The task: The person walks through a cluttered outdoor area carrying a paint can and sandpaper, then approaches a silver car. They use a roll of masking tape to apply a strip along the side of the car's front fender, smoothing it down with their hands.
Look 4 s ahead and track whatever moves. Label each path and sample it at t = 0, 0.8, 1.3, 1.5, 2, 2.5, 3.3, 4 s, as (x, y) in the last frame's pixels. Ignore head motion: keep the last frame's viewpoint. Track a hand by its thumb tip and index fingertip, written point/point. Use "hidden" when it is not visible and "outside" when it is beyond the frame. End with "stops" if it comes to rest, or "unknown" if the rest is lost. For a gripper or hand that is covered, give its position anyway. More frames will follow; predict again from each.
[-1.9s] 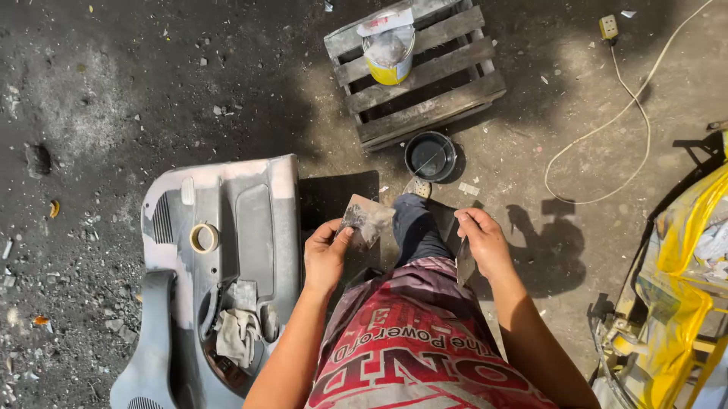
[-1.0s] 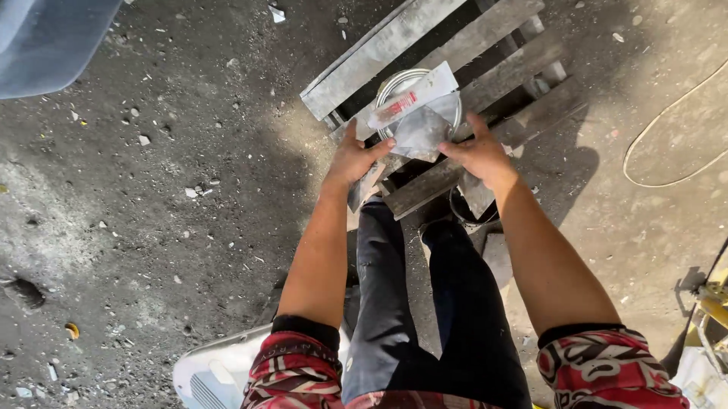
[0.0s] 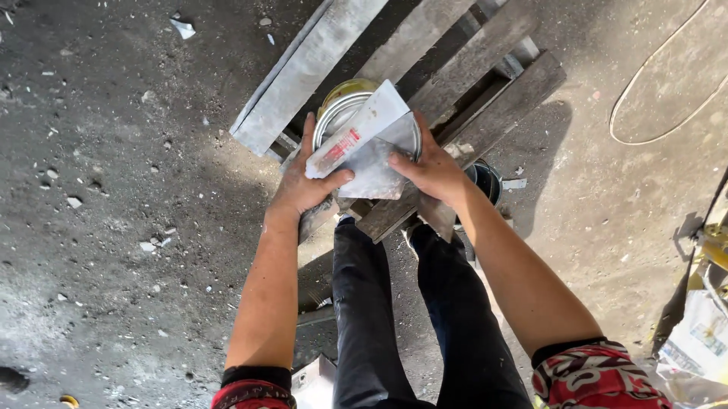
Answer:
yellow paint can: (365, 134) outside outside outside outside outside outside outside
white tube with red label: (358, 130) outside outside outside outside outside outside outside
stained square metal spreader: (317, 218) outside outside outside outside outside outside outside
dark metal scraper blade: (437, 216) outside outside outside outside outside outside outside
gray metal spreader sheet: (374, 170) outside outside outside outside outside outside outside
left hand: (353, 178)/(307, 114) outside/(442, 370) outside outside outside outside outside outside
right hand: (388, 160)/(418, 110) outside outside outside outside outside outside outside

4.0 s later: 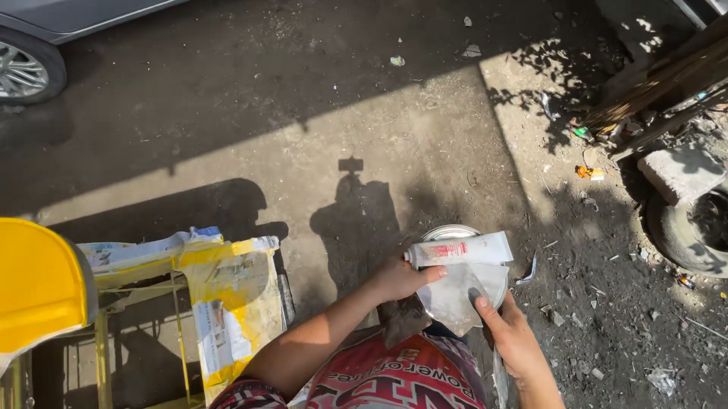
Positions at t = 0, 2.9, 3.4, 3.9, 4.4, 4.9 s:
yellow paint can: (460, 274) outside outside outside outside outside
white tube with red label: (460, 250) outside outside outside outside outside
stained square metal spreader: (405, 323) outside outside outside outside outside
dark metal scraper blade: (500, 377) hidden hidden outside outside outside
gray metal spreader sheet: (461, 297) outside outside outside outside outside
left hand: (445, 271)/(442, 251) outside outside outside outside outside
right hand: (482, 295)/(483, 278) outside outside outside outside outside

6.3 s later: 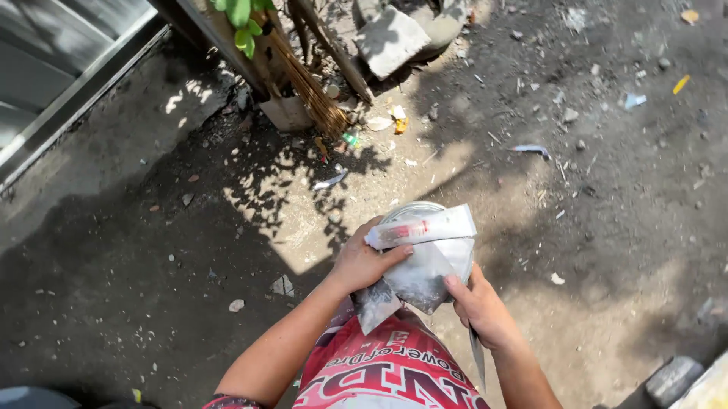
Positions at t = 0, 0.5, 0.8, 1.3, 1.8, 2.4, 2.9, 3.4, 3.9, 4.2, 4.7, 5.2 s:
yellow paint can: (422, 252) (478, 76) (482, 5) outside (444, 6) (462, 75) (474, 78) (494, 102) (446, 134) (378, 157) (215, 250) (60, 269)
white tube with red label: (421, 228) (469, 59) outside outside (424, 13) (446, 88) (460, 93) (478, 120) (430, 148) (362, 172) (200, 267) (39, 276)
stained square metal spreader: (375, 306) (459, 134) (502, 69) (497, 22) (511, 49) (544, 90) (556, 88) (579, 96) (532, 135) (449, 162) (287, 252) (105, 302)
dark metal scraper blade: (477, 352) (571, 133) outside outside outside outside outside outside (517, 24) (436, 53) (254, 145) (132, 196)
gray metal spreader sheet: (427, 276) (489, 93) (502, 17) outside (469, 2) (491, 63) (498, 65) (514, 84) (466, 119) (396, 143) (233, 235) (79, 262)
left hand: (410, 254)/(394, 223) (473, 81)/(447, 65) (479, 21)/(453, 19) outside/(424, 4) (448, 28)/(411, 49) (473, 85)/(446, 114) (491, 90)/(469, 117) (503, 108)/(482, 138) (463, 140)/(434, 181) (392, 165)/(380, 186) (230, 260)/(226, 281) (54, 280)/(40, 299)
right hand: (446, 280)/(447, 259) (515, 84)/(504, 80) outside outside outside (490, 29)/(434, 35) (506, 30)/(445, 41) (512, 55)/(450, 73) (464, 92)/(415, 104) (391, 116)/(354, 121) (208, 211)/(191, 207) (64, 240)/(77, 217)

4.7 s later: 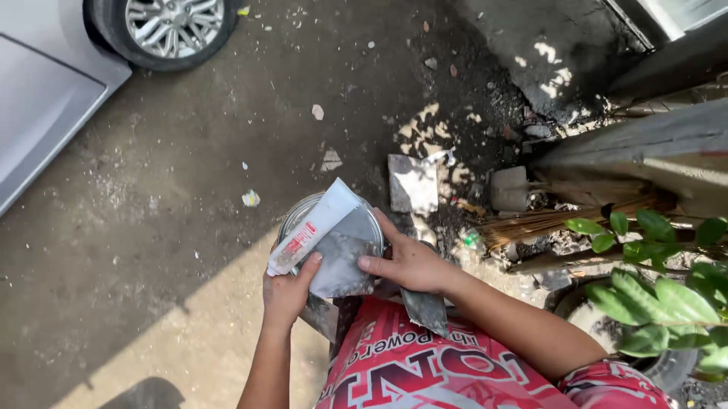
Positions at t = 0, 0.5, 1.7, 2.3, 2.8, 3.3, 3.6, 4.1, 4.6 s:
yellow paint can: (330, 242) (334, 106) outside outside outside outside outside outside outside
white tube with red label: (315, 227) (327, 78) outside outside outside outside outside outside outside
stained square metal spreader: (320, 316) (286, 147) outside outside outside outside outside outside outside
dark metal scraper blade: (425, 310) (388, 179) outside outside outside outside outside outside outside
gray metal spreader sheet: (342, 262) (331, 109) outside outside outside outside outside outside outside
left hand: (319, 255)/(303, 239) (312, 89)/(299, 62) outside outside outside outside outside outside outside
right hand: (362, 262)/(379, 208) (350, 105)/(383, 84) outside outside outside outside outside outside outside

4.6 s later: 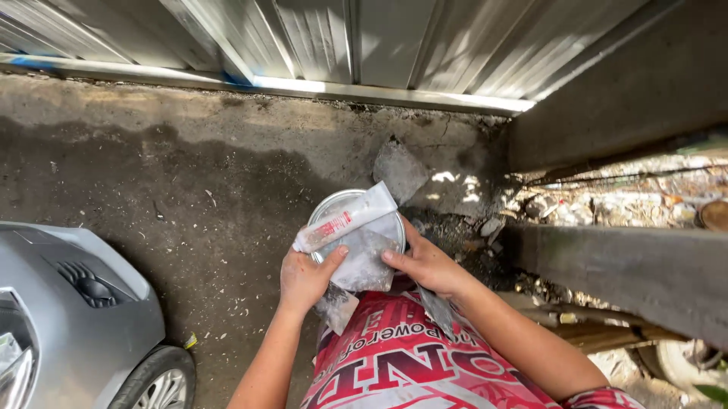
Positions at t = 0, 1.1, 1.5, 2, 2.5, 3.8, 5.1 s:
yellow paint can: (356, 237) (411, 149) stops
white tube with red label: (346, 218) (411, 133) stops
stained square metal spreader: (338, 308) (381, 185) (388, 171) (392, 165) (391, 180) (428, 159) (418, 171)
dark metal scraper blade: (437, 311) (460, 207) (443, 188) (431, 175) (434, 189) (435, 189) (429, 194)
gray metal spreader sheet: (364, 260) (414, 164) (412, 160) (410, 153) (410, 159) (405, 162) (397, 182)
left hand: (345, 250)/(327, 233) (404, 159)/(388, 135) (406, 153)/(401, 142) (408, 147)/(391, 134) (387, 159)/(382, 168) (407, 173)/(407, 177) (390, 185)/(387, 187)
right hand: (383, 254)/(390, 214) (432, 158)/(442, 149) (423, 157)/(436, 157) (418, 149)/(429, 146) (437, 160)/(438, 170) (434, 165)/(433, 168) (424, 175)/(425, 175)

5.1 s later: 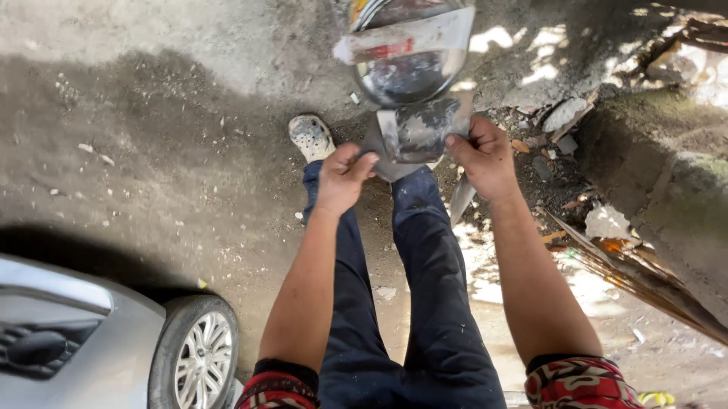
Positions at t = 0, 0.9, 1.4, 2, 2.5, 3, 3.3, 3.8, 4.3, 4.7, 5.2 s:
stained square metal spreader: (435, 127) (519, 134) (504, 239) outside outside outside outside outside outside outside outside
dark metal scraper blade: (461, 200) (513, 208) (543, 325) outside outside outside outside outside outside outside outside
gray metal spreader sheet: (387, 157) (392, 190) (414, 284) outside outside outside outside outside outside outside outside
left hand: (372, 159)/(368, 160) (374, 146)/(377, 151) (383, 269)/(376, 257) outside outside outside outside outside outside outside outside
right hand: (448, 142)/(450, 138) (521, 152)/(521, 147) (523, 261)/(524, 250) outside outside outside outside outside outside outside outside

